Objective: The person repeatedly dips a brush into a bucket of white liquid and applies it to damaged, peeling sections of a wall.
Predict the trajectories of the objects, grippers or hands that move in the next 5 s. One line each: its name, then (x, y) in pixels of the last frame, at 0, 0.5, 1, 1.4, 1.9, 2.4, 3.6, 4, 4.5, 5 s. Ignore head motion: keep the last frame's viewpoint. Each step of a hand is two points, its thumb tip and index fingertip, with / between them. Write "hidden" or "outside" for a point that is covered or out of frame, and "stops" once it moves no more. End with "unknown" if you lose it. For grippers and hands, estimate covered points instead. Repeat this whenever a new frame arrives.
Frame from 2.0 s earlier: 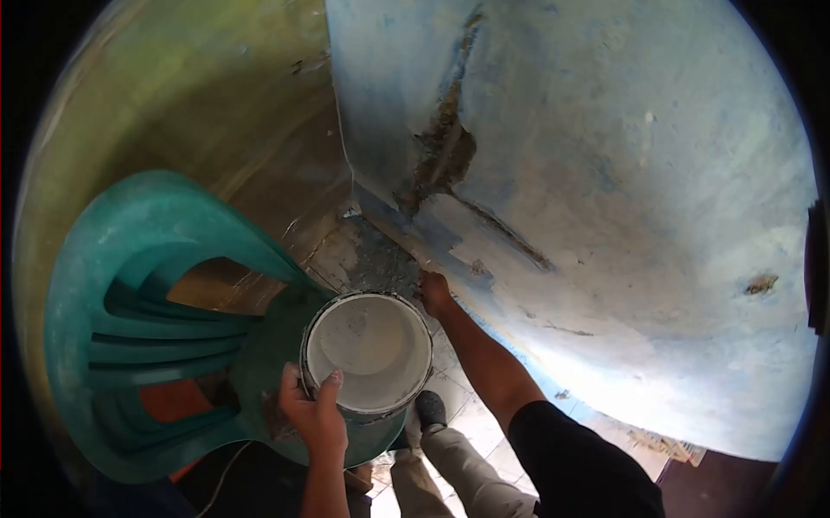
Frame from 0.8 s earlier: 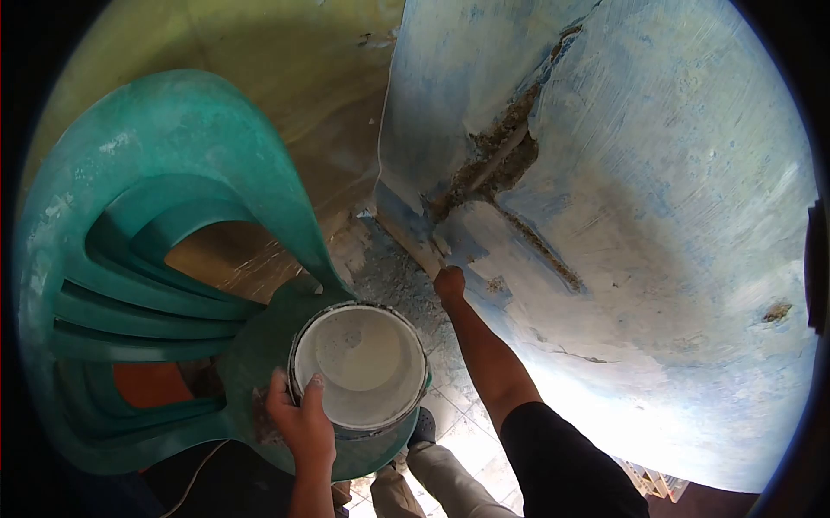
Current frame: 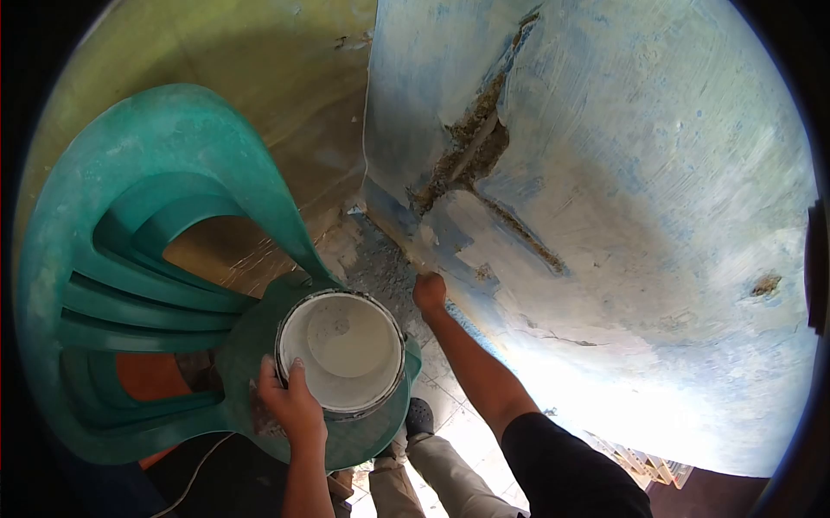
paint bucket: (341, 352) (353, 351) (382, 336) (354, 350) (336, 353) stops
flat paintbrush: (420, 258) (429, 256) (431, 260) (432, 260) (444, 258) (439, 253) (447, 231) (426, 241) (426, 242) (429, 247)
left hand: (295, 361)/(288, 350) (309, 362)/(303, 356) (341, 346)/(331, 348) (317, 366)/(308, 357) (295, 364)/(291, 355) stops
right hand: (419, 273)/(423, 278) (434, 271)/(438, 274) (421, 279)/(421, 279) (427, 272)/(424, 275) (433, 270)/(429, 275) (424, 279)/(424, 283) (442, 266)/(445, 270) (425, 268)/(430, 271) (425, 261)/(428, 264) (430, 267)/(432, 270)

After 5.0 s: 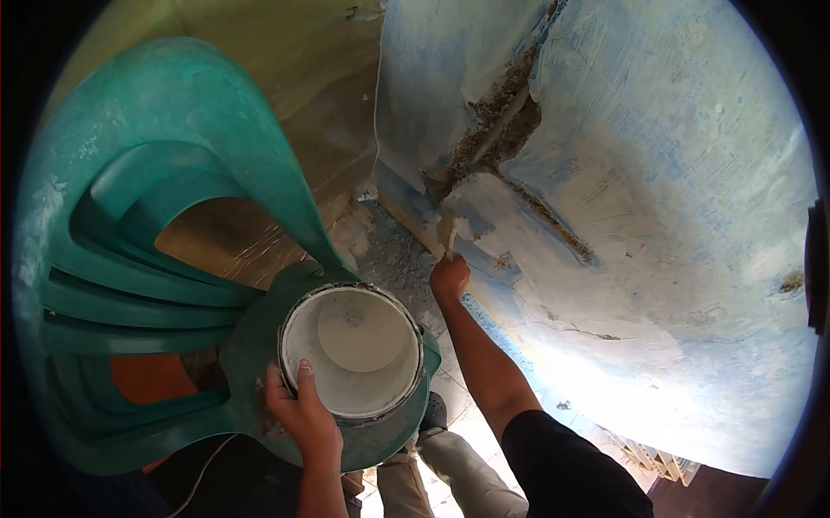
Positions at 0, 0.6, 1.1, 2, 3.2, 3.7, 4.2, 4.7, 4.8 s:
flat paintbrush: (447, 234) (451, 254) (452, 244) (464, 256) (459, 255) (479, 263) (478, 261) (501, 266) (498, 267)
right hand: (449, 256)/(450, 259) (451, 268)/(454, 274) (443, 260)/(437, 265) (450, 275)/(452, 277) (446, 270)/(445, 272) (469, 279)/(469, 283) (463, 280)/(462, 283) (493, 293)/(491, 295) (490, 292)/(488, 295)

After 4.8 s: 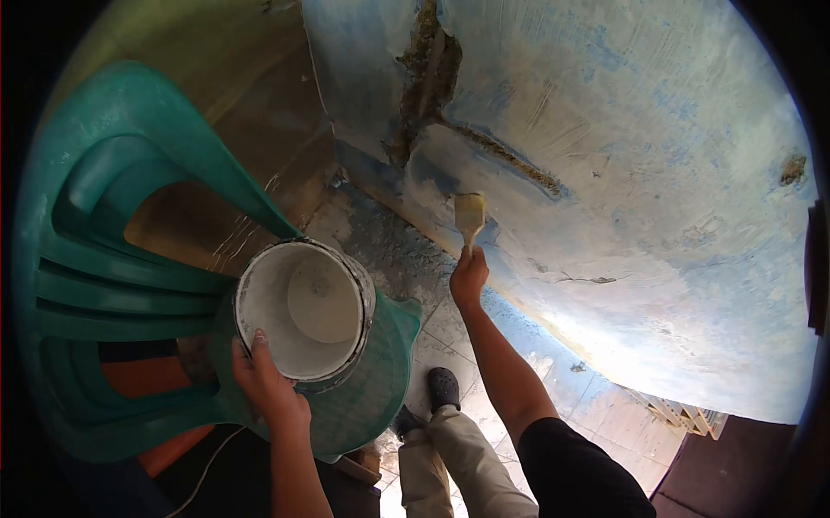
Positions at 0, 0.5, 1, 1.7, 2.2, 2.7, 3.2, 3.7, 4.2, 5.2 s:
paint bucket: (305, 312) (304, 313) (303, 314) (305, 314) (304, 312) (304, 313) (304, 313) (305, 313) (305, 310) (459, 379)
flat paintbrush: (469, 221) (453, 213) (467, 221) (468, 218) (455, 221) (458, 216) (462, 234) (548, 280) (460, 197) (571, 269)
left hand: (256, 334)/(260, 320) (258, 333)/(258, 318) (256, 335)/(257, 320) (258, 333)/(258, 319) (256, 332)/(257, 317) (255, 333)/(255, 318) (256, 330)/(256, 317) (255, 331)/(257, 317) (258, 334)/(257, 319) (413, 395)/(403, 391)
right hand: (465, 248)/(464, 252) (451, 237)/(451, 240) (464, 246)/(463, 253) (470, 250)/(466, 259) (455, 249)/(445, 256) (457, 247)/(449, 258) (459, 261)/(448, 272) (524, 300)/(520, 302) (449, 224)/(450, 225) (558, 303)/(557, 300)

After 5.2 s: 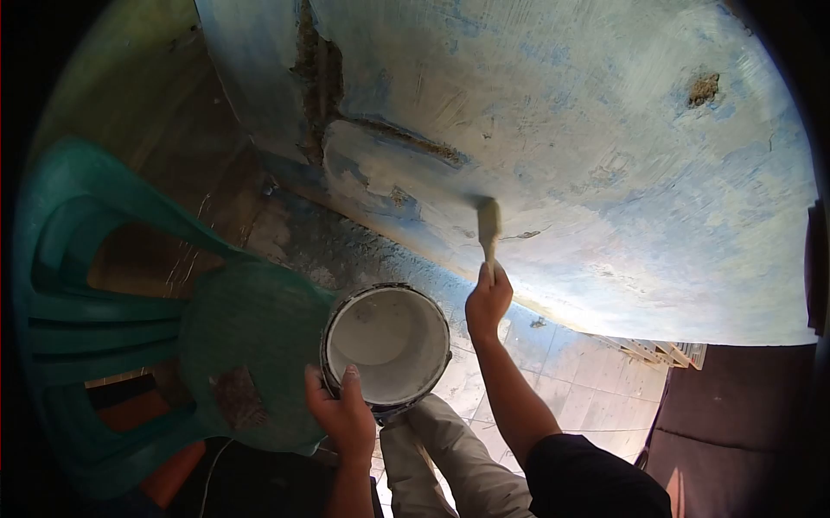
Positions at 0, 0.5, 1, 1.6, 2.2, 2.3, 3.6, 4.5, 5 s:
paint bucket: (386, 348) (421, 332) (430, 344) (411, 373) (411, 384) (412, 386) (434, 301) (417, 306) (421, 302)
flat paintbrush: (488, 229) (448, 231) (493, 228) (460, 225) (463, 230) (451, 243) (486, 330) (435, 321) (435, 319)
left hand: (347, 369)/(338, 367) (393, 354)/(379, 354) (404, 365)/(390, 368) (391, 396)/(376, 389) (390, 407)/(377, 402) (392, 407)/(380, 406) (408, 342)/(397, 355) (399, 348)/(391, 358) (396, 342)/(389, 353)
right hand: (480, 264)/(481, 261) (448, 257)/(446, 265) (500, 261)/(503, 248) (455, 246)/(443, 254) (463, 250)/(453, 264) (452, 259)/(444, 274) (532, 352)/(523, 329) (458, 336)/(461, 329) (463, 338)/(466, 339)

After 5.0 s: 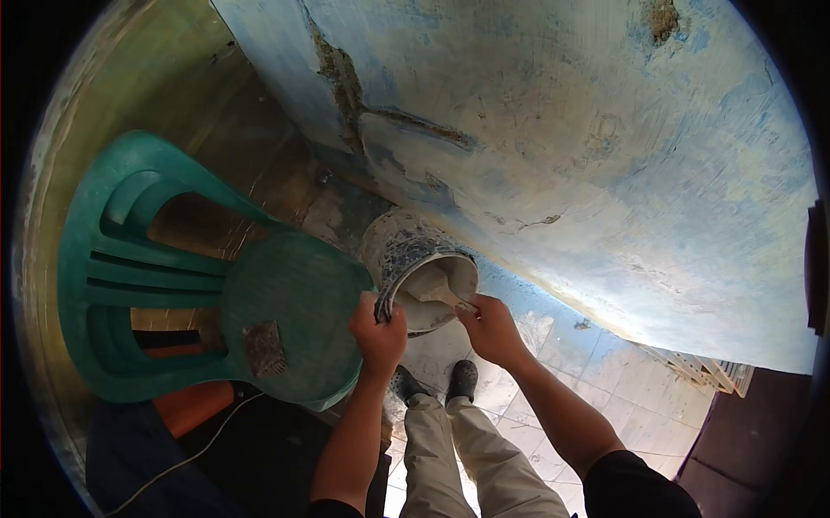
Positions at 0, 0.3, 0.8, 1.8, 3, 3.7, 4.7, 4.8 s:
paint bucket: (419, 269) (422, 277) (434, 300) (423, 317) (424, 322) stops
flat paintbrush: (436, 289) (451, 285) (485, 278) (439, 217) (435, 210) (434, 215) (441, 210) (437, 228)
left hand: (393, 303)/(384, 312) (392, 293)/(383, 303) (413, 313)/(401, 319) (410, 334)/(399, 329) (413, 337)/(406, 332) (408, 338)/(399, 334) stops
right hand: (460, 309)/(466, 313) (490, 316)/(485, 319) (509, 304)/(497, 305) (435, 227)/(433, 233) (430, 224)/(429, 225) (434, 230)/(433, 236) (435, 232)/(434, 237) (438, 242)/(438, 248)

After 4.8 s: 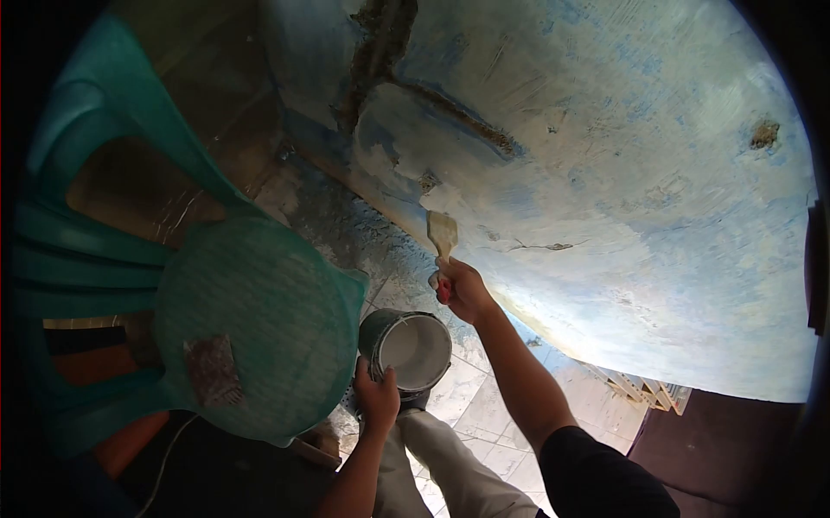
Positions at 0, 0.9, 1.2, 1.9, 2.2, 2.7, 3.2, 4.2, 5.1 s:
paint bucket: (406, 350) (407, 330) (410, 321) (421, 320) (414, 322) (415, 317) (414, 317) (419, 321) (413, 317)
flat paintbrush: (442, 238) (391, 214) (399, 190) (388, 197) (381, 192) (370, 191) (381, 195) (387, 152) (383, 132)
left hand: (389, 368)/(370, 357) (397, 347)/(385, 344) (405, 337)/(394, 335) (412, 337)/(401, 336) (409, 338)/(398, 338) (406, 335)/(395, 333) (406, 334)/(393, 330) (406, 342)/(394, 340) (401, 336)/(384, 327)
right hand: (442, 255)/(440, 262) (385, 226)/(385, 232) (389, 205)/(387, 214) (380, 210)/(381, 216) (376, 211)/(377, 217) (370, 210)/(371, 216) (374, 210)/(375, 216) (391, 156)/(389, 164) (376, 146)/(377, 155)

